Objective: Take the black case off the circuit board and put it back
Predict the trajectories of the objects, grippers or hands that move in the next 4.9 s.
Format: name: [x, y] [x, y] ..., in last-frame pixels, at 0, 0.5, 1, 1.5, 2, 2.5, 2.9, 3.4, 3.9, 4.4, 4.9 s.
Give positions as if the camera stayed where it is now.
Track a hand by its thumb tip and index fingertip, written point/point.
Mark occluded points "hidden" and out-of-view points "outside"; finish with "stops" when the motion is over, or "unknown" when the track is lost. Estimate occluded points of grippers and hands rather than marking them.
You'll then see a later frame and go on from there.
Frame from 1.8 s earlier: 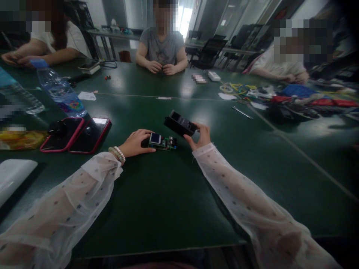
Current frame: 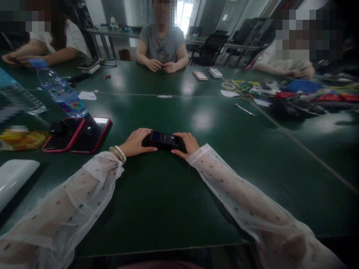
black plastic case: [165, 140] [165, 140] [165, 140] [165, 140] [165, 140] [180, 122] [183, 127] [181, 126] [182, 127] [167, 136] [163, 139]
right hand: [172, 151]/[173, 135] [172, 151]/[172, 135] [172, 150]/[173, 135] [172, 150]/[172, 135] [173, 150]/[172, 136] [184, 136]/[192, 122] [187, 135]/[192, 124] [185, 136]/[193, 117] [187, 135]/[185, 124] [177, 144]/[174, 130] [172, 151]/[166, 136]

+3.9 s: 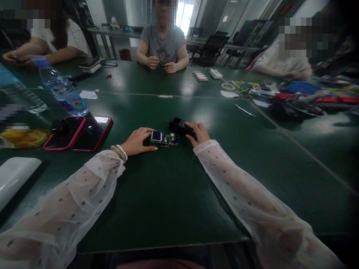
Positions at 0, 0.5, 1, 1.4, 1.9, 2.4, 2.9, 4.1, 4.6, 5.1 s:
black plastic case: [182, 127] [168, 135] [164, 139] [163, 138] [164, 139] [163, 140] [163, 143] [164, 144] [164, 144] [165, 137]
left hand: [157, 149]/[157, 135] [156, 149]/[156, 136] [157, 149]/[157, 129] [157, 148]/[156, 132] [158, 147]/[155, 132] [153, 134]/[156, 134] [155, 137]/[158, 133] stops
right hand: [188, 135]/[186, 123] [178, 144]/[175, 130] [172, 150]/[167, 135] [172, 150]/[167, 135] [172, 149]/[173, 130] [172, 150]/[173, 133] [172, 153]/[172, 137] [176, 146]/[174, 138] [176, 145]/[175, 138] [178, 139]/[174, 137]

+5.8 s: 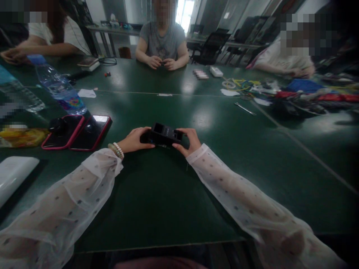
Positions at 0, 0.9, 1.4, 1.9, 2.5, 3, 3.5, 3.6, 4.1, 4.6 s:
black plastic case: [167, 134] [191, 120] [190, 122] [179, 122] [165, 135] [163, 137] [172, 127] [184, 119] [198, 118] [194, 122]
green circuit board with small screen: [162, 144] [163, 138] [163, 138] [162, 139] [161, 144] [162, 136] stops
right hand: [173, 145]/[176, 131] [193, 129]/[207, 113] [192, 131]/[195, 118] [183, 134]/[187, 120] [170, 145]/[171, 132] [169, 147]/[174, 130] [178, 140]/[185, 124] [187, 133]/[198, 117] [200, 126]/[208, 116] [208, 120]/[223, 108]

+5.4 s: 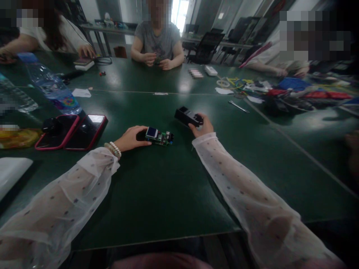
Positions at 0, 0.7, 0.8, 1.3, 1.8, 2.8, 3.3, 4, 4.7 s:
black plastic case: [188, 118] [161, 134] [160, 135] [160, 135] [160, 135] [179, 126] [186, 122] [186, 122] [172, 122]
left hand: [151, 143]/[150, 131] [152, 145]/[152, 126] [152, 146]/[152, 124] [152, 145]/[151, 127] [151, 145]/[149, 129] [151, 144]/[152, 129] [152, 144]/[152, 129] stops
right hand: [189, 125]/[197, 114] [167, 143]/[169, 126] [166, 144]/[169, 126] [165, 145]/[166, 127] [166, 144]/[167, 128] unknown

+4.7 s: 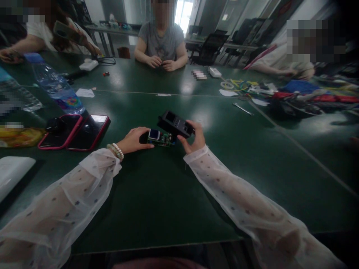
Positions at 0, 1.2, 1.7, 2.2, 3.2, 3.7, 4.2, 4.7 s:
black plastic case: [176, 125] [165, 136] [165, 137] [165, 137] [165, 136] [165, 137] [163, 139] [162, 142]
left hand: [154, 147]/[153, 133] [154, 147]/[152, 132] [153, 147]/[152, 133] [153, 147]/[152, 133] [154, 146]/[153, 132] [154, 146]/[153, 132] [154, 148]/[154, 131] [153, 135]/[156, 132]
right hand: [179, 136]/[187, 121] [170, 147]/[173, 131] [169, 148]/[174, 132] [168, 148]/[174, 133] [169, 147]/[176, 132] [169, 147]/[174, 131] [168, 149]/[168, 133] [168, 150]/[167, 137]

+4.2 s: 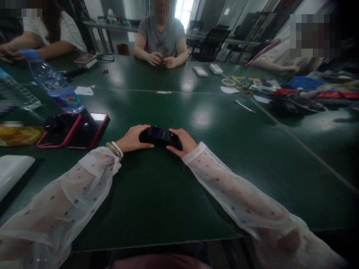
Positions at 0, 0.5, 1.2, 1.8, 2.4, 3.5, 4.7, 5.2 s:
black plastic case: [163, 137] [161, 140] [162, 140] [163, 140] [162, 139] [164, 133] [180, 123] [179, 124]
left hand: [154, 146]/[153, 128] [152, 133]/[156, 130] [153, 137]/[156, 131] [154, 140]/[156, 131] [153, 137]/[155, 130] [154, 143]/[152, 127] stops
right hand: [168, 147]/[168, 130] [168, 148]/[167, 134] [170, 143]/[170, 133] [171, 144]/[171, 133] [171, 141]/[171, 132] [170, 143]/[172, 129] [182, 130]/[197, 111] [182, 134]/[184, 118]

